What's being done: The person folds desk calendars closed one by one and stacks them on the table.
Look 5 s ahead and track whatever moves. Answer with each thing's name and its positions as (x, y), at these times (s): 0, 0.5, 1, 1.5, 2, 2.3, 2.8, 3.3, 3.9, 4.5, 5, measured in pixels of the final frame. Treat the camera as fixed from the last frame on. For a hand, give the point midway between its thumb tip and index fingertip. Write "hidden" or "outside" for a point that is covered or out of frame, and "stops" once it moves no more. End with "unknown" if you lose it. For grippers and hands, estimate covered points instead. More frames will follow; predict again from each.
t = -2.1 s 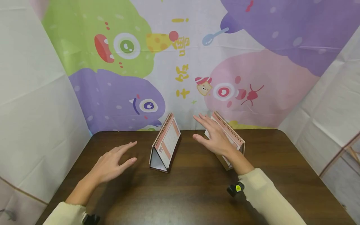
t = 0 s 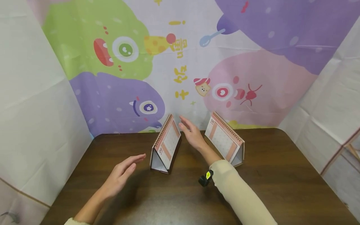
left hand: (141, 157) (143, 157) (144, 158) (145, 158) (146, 157) (146, 157) (145, 156) (144, 156) (139, 155) (135, 152) (136, 151)

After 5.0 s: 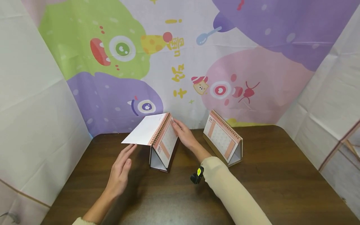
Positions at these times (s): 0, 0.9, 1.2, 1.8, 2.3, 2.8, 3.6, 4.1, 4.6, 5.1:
spiral-bound desk calendar: (160, 141) (160, 140) (160, 139) (160, 137) (161, 137) (164, 138) (167, 137) (172, 139) (167, 142) (166, 142)
left hand: (135, 150) (139, 147) (142, 146) (144, 144) (148, 145) (152, 147) (159, 152) (163, 156) (163, 160) (162, 161)

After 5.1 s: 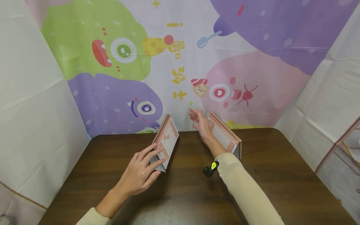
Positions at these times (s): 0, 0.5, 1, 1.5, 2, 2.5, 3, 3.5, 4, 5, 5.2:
left hand: (162, 162) (155, 159) (144, 155) (139, 156) (142, 155) (144, 156) stops
right hand: (193, 110) (186, 111) (183, 113) (180, 114) (177, 115) (174, 116) stops

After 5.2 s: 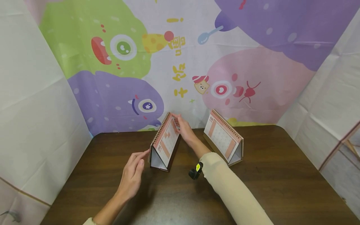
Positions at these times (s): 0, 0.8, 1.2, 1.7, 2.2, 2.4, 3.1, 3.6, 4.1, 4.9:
spiral-bound desk calendar: (165, 142) (164, 143) (164, 143) (163, 143) (160, 141) (160, 140) (160, 138) (160, 137) (162, 136) (167, 137)
left hand: (147, 153) (146, 152) (148, 151) (146, 152) (143, 149) (142, 148) (144, 146) (148, 143) (151, 143) (160, 147)
right hand: (174, 114) (174, 114) (174, 114) (173, 115) (174, 115) (174, 115) (179, 115) (185, 111) (189, 107) (194, 103)

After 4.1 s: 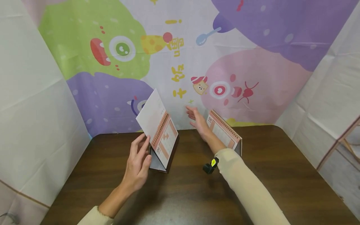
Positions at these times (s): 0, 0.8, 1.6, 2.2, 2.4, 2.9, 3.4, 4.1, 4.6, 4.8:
spiral-bound desk calendar: (161, 137) (166, 137) (170, 139) (170, 141) (168, 142) (165, 143) stops
left hand: (150, 143) (159, 147) (167, 158) (165, 161) (165, 162) (163, 166) (147, 152) (144, 157) stops
right hand: (188, 107) (193, 104) (192, 105) (180, 115) (178, 117) (176, 118) (177, 113) (172, 114) stops

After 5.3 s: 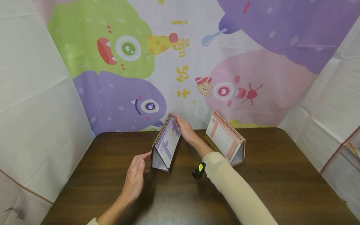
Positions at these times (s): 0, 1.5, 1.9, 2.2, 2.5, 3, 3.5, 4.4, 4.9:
spiral-bound desk calendar: (167, 144) (164, 142) (163, 141) (162, 140) (162, 140) (162, 138) (163, 137) (172, 137) (174, 138)
left hand: (147, 154) (136, 144) (132, 143) (133, 141) (136, 142) (142, 142) (149, 145) (162, 155) (164, 156)

